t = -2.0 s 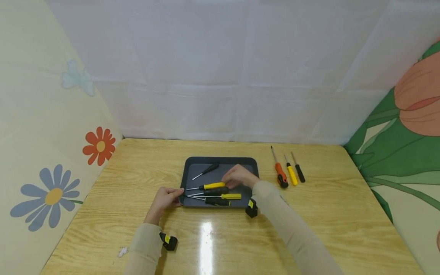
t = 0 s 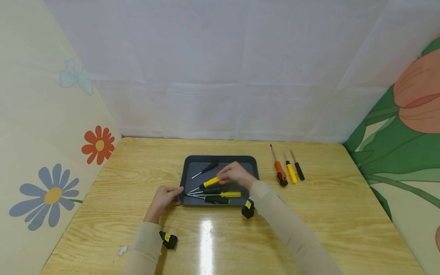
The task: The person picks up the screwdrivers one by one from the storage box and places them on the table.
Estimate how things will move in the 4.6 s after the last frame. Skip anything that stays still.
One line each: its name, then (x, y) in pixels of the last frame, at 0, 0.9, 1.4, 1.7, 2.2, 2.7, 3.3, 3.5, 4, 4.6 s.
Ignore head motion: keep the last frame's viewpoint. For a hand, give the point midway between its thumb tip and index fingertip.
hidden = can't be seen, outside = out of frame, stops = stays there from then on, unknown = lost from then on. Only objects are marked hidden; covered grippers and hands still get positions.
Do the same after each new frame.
yellow screwdriver with black collar: (208, 183) (215, 179) (219, 177) (221, 175) (226, 172) (232, 168) (240, 167) (244, 167) (253, 165) (266, 162)
right hand: (219, 178) (227, 173) (231, 172) (234, 170) (241, 168) (247, 166) (256, 166) (260, 166) (269, 166) (281, 163)

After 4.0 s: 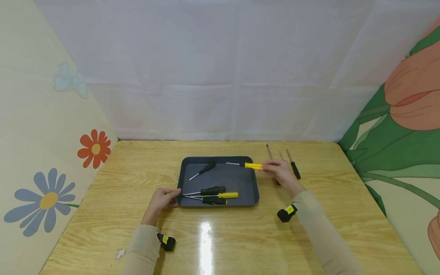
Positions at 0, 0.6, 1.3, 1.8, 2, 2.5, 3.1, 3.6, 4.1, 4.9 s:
yellow screwdriver with black collar: (250, 165) (262, 161) (274, 160) (281, 161) (284, 162) (293, 162) (301, 162) (306, 162) stops
right hand: (266, 166) (277, 163) (289, 163) (297, 164) (300, 165) (308, 166) (314, 167) (318, 168) (317, 169) (313, 170)

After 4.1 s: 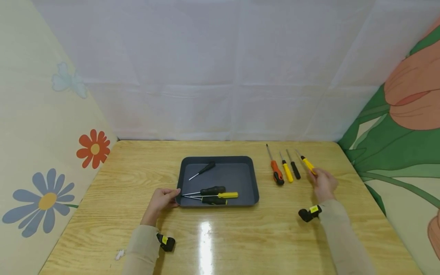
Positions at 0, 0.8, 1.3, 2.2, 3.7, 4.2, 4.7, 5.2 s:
right hand: (317, 169) (313, 169) (313, 170) (311, 171) (304, 165) (292, 164) (280, 167) (271, 170)

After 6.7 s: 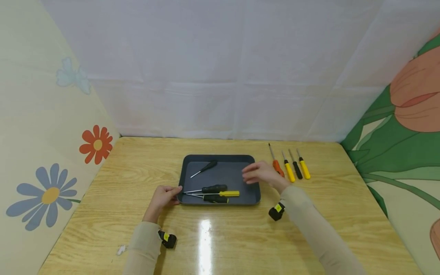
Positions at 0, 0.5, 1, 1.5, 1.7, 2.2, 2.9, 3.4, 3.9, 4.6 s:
large black-handled screwdriver: (208, 189) (208, 189) (208, 189) (208, 189) (208, 189) (208, 189) (206, 186) (206, 184) (209, 181) (214, 180)
right hand: (245, 174) (238, 175) (233, 177) (229, 181) (227, 183) (224, 186) (219, 183) (218, 181) (222, 178) (228, 177)

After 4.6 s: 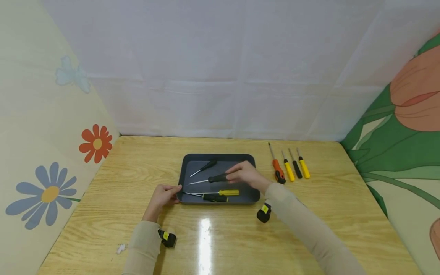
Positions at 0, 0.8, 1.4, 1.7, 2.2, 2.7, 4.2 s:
large black-handled screwdriver: (214, 180) (220, 178) (229, 174) (234, 172) (243, 169) (251, 168) (277, 167)
right hand: (228, 177) (236, 176) (245, 173) (251, 171) (261, 169) (270, 169) (296, 170)

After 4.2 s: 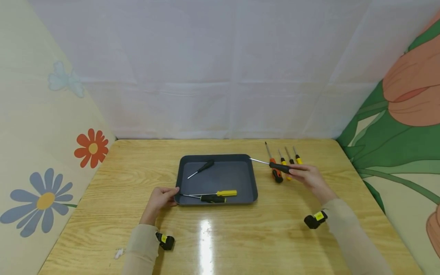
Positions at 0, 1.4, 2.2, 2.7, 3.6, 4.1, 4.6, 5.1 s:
large black-handled screwdriver: (274, 166) (294, 164) (304, 162) (310, 161) (311, 162) (310, 162) stops
right hand: (293, 168) (312, 170) (320, 170) (324, 168) (323, 169) stops

